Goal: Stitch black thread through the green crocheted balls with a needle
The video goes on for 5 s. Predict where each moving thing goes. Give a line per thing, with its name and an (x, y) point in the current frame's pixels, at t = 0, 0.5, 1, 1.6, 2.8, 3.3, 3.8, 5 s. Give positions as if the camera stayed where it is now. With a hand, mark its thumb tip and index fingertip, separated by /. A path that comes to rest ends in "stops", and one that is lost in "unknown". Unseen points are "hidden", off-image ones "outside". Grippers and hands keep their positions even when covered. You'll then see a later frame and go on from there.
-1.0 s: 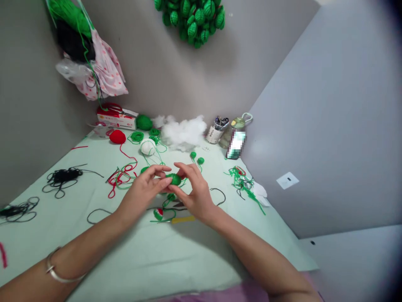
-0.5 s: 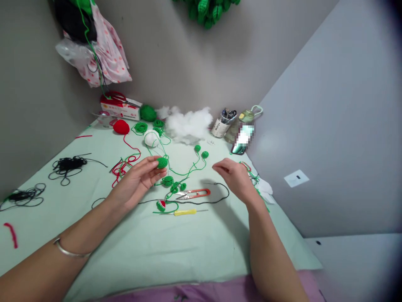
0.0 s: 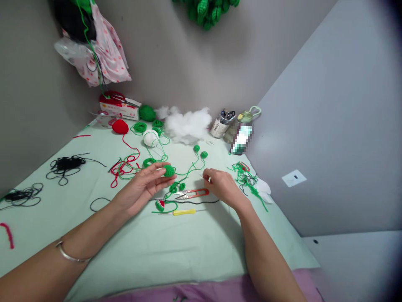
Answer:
green crocheted ball: (170, 171) (172, 174) (171, 173) (172, 175) (178, 176) (174, 176) (175, 179) (177, 183)
needle with black thread: (202, 201) (183, 198) (181, 199) (179, 199) (183, 201) (183, 200) (181, 200) (183, 203)
left hand: (165, 170)/(168, 165) (171, 172)/(176, 166) (172, 175)/(174, 167) (173, 175)/(174, 169) (160, 160)/(154, 169) (175, 178)/(179, 173) (178, 185)/(179, 178) (179, 190)/(184, 180)
right hand: (208, 180)/(205, 183) (184, 186)/(183, 189) (182, 187)/(181, 191) (181, 186)/(176, 185) (182, 180)/(184, 186) (181, 185)/(180, 185) (178, 185)/(181, 186) (181, 188)/(179, 178)

